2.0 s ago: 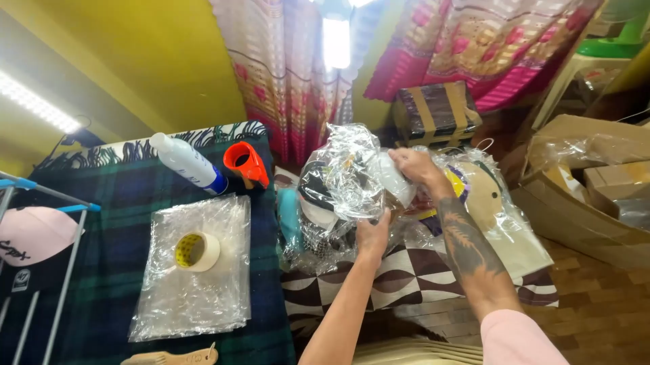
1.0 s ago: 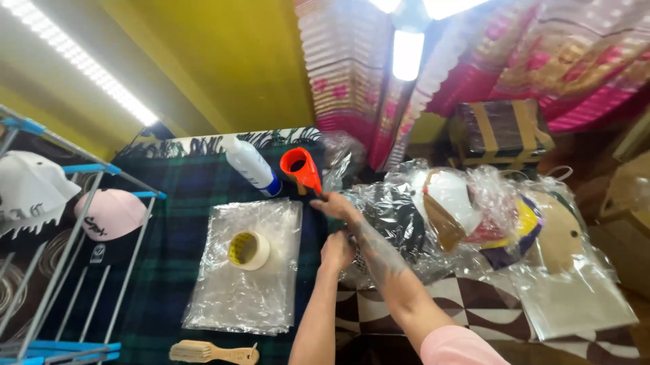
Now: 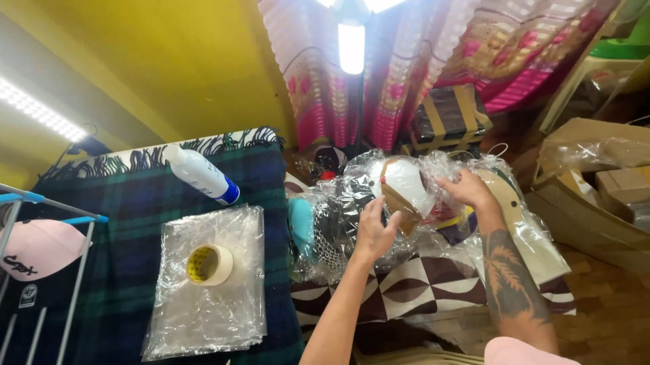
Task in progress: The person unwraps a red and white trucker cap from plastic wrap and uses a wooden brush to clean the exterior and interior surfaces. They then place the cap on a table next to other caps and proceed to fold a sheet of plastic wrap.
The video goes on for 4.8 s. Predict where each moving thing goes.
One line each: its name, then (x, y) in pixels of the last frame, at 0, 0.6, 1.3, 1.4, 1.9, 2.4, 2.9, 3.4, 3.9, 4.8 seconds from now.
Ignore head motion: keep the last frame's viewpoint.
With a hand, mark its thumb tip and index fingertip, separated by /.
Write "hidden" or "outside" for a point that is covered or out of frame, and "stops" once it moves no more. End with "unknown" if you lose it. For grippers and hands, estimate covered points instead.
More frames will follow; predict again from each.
red, white and tan trucker cap: (404, 190) (419, 177) outside outside outside outside outside outside outside outside
clear plastic cap bag: (421, 188) (436, 173) outside outside outside outside outside outside outside outside
left hand: (401, 214)/(386, 197) (412, 195)/(399, 185) outside outside outside outside outside outside outside outside
right hand: (433, 181)/(454, 180) (441, 166)/(466, 171) outside/(215, 362) outside outside outside outside outside outside outside

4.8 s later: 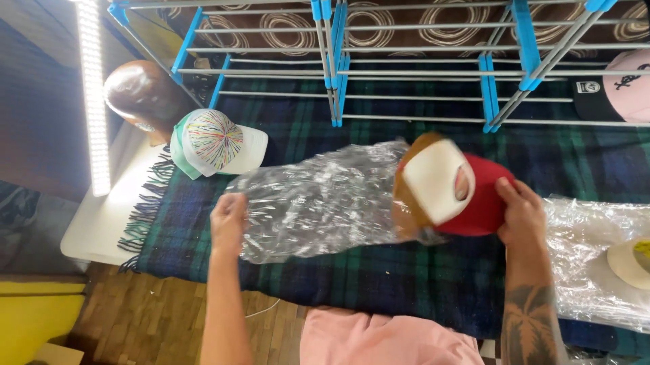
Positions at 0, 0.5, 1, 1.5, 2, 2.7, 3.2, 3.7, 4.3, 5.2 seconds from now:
red, white and tan trucker cap: (447, 187) (404, 213) (400, 206) (382, 195) (378, 176) (360, 173) (364, 161) (376, 168) (377, 171) (383, 184)
clear plastic cap bag: (323, 203) (220, 216) (221, 224) stops
wooden brush: (513, 226) (513, 226) (513, 226) (509, 207) (369, 200) (435, 201) (398, 222) (397, 211) (428, 210) (405, 226)
left hand: (244, 196)/(243, 203) (191, 289)/(185, 295) (375, 220)/(389, 210) (359, 204)/(364, 197) (344, 178)/(363, 190) (324, 175)/(348, 164) (332, 176)/(357, 166) (341, 172)/(366, 166) (330, 162)/(355, 165) (339, 204)/(356, 186)
right hand: (501, 178)/(503, 178) (423, 242)/(427, 232) (428, 248)/(409, 249) (500, 217)/(513, 221) (373, 200)/(374, 203) (440, 206)/(441, 210) (394, 206)/(405, 217) (408, 191)/(410, 213) (435, 187)/(417, 194) (421, 214)/(415, 223)

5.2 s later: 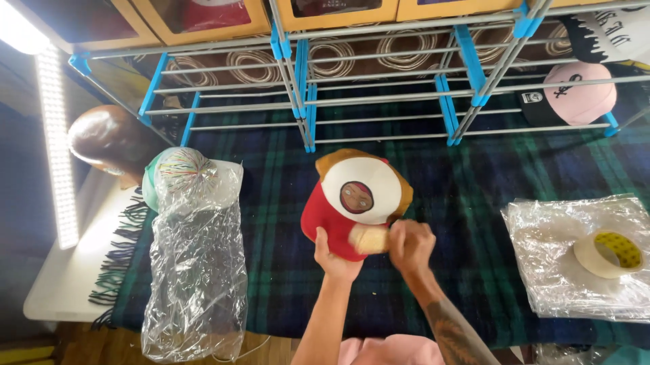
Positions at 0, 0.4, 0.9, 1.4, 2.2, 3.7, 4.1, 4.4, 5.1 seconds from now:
red, white and tan trucker cap: (354, 200) (349, 204) (344, 200) (355, 200) (368, 213) (371, 209) (372, 216) (371, 220) (363, 232)
wooden brush: (382, 238) (395, 196) (369, 199) (394, 211) (388, 222) (385, 236) (381, 248) (414, 229) (423, 194)
left hand: (315, 224)/(330, 204) (360, 244)/(352, 222) (380, 252)/(360, 216) (384, 249)/(368, 216) (352, 229)/(359, 211) (345, 231)/(356, 218) (351, 240)/(359, 224) (358, 242)/(362, 217) (347, 237)/(346, 216)
right hand: (396, 225)/(392, 234) (402, 202)/(402, 219) (376, 202)/(387, 226) (397, 213)/(405, 229) (386, 224)/(398, 217) (367, 247)/(391, 239) (364, 260)/(383, 253) (406, 234)/(427, 231) (411, 195)/(430, 194)

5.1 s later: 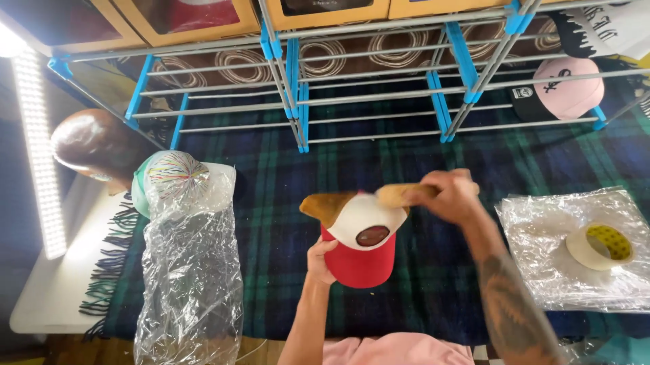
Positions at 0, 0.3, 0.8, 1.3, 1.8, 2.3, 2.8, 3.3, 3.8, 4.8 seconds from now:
red, white and tan trucker cap: (360, 233) (363, 241) (356, 226) (352, 220) (358, 219) (361, 222) (357, 213) (350, 205) (342, 203) (337, 197)
wooden brush: (418, 193) (405, 186) (395, 241) (427, 225) (423, 236) (398, 238) (392, 240) (376, 240) (406, 225) (374, 218)
left hand: (343, 239)/(342, 218) (343, 239)/(343, 219) (335, 238)/(346, 227) (329, 231)/(339, 219) (325, 224)/(334, 216) (329, 247)/(356, 214) (329, 240)/(340, 213) (323, 240)/(331, 209) (310, 227)/(314, 206) (359, 224)/(353, 200)
right hand: (407, 195)/(425, 193) (394, 179)/(411, 189) (387, 242)/(404, 241) (417, 225)/(434, 227) (436, 225)/(417, 238) (405, 218)/(397, 245) (389, 245)/(397, 245) (372, 244)/(381, 246) (403, 229)/(420, 232) (377, 212)/(377, 228)

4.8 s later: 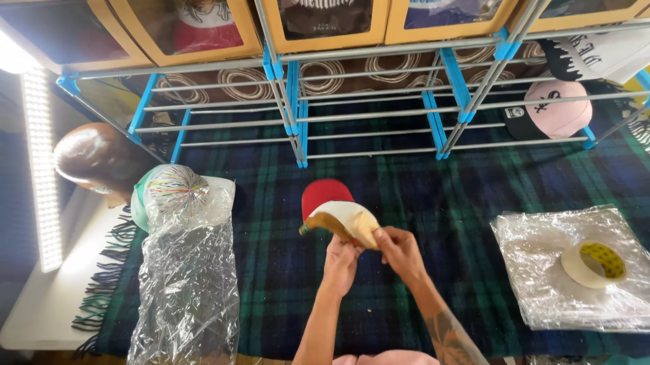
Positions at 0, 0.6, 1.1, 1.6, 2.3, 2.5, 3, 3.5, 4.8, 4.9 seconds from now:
red, white and tan trucker cap: (335, 213) (340, 203) (363, 237) (367, 205) (370, 203) (376, 206) (364, 202) (367, 211) (361, 184) (348, 198)
wooden brush: (372, 234) (390, 222) (401, 226) (425, 245) (374, 214) (399, 204) (397, 219) (419, 171) (420, 198) (402, 202)
left hand: (357, 240)/(351, 216) (331, 221)/(340, 208) (324, 237)/(357, 231) (342, 226)/(335, 227) (340, 238)/(340, 232) (347, 242)/(350, 240) (345, 233)/(344, 231) (351, 245)/(347, 238) (347, 228)/(307, 215) (340, 227)/(344, 214)
right hand: (375, 228)/(375, 244) (394, 224)/(399, 233) (411, 205)/(386, 218) (427, 208)/(413, 220) (378, 218)/(386, 228) (400, 209)/(411, 220) (370, 218)/(381, 222) (393, 170)/(401, 175) (399, 199)/(405, 205) (388, 210)/(392, 205)

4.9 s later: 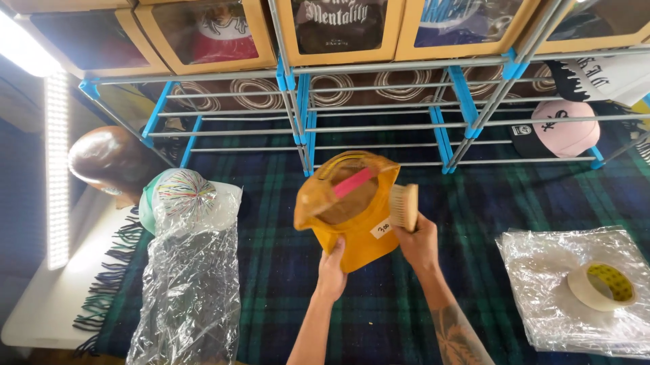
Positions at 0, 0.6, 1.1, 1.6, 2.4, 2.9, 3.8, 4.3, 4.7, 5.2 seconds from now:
red, white and tan trucker cap: (351, 208) (356, 201) (354, 204) (364, 206) (368, 190) (382, 205) (383, 211) (367, 209) (386, 234) (406, 189)
wooden brush: (405, 215) (393, 229) (403, 225) (406, 220) (372, 247) (361, 263) (434, 222) (418, 197) (406, 192) (399, 211)
left hand: (342, 237)/(347, 224) (338, 230)/(355, 222) (340, 227)/(356, 251) (346, 238)/(352, 246) (381, 213)/(368, 193) (391, 185)/(394, 168) (393, 177)/(404, 159) (367, 151)/(367, 124) (394, 208)/(400, 183) (370, 189)/(374, 180)
right hand: (391, 222)/(395, 217) (388, 244)/(400, 220) (396, 236)/(411, 213) (400, 234)/(419, 211) (370, 220)/(355, 208) (355, 229)/(344, 226) (407, 222)/(429, 215) (414, 212)/(417, 195) (421, 195)/(408, 184) (393, 222)/(408, 202)

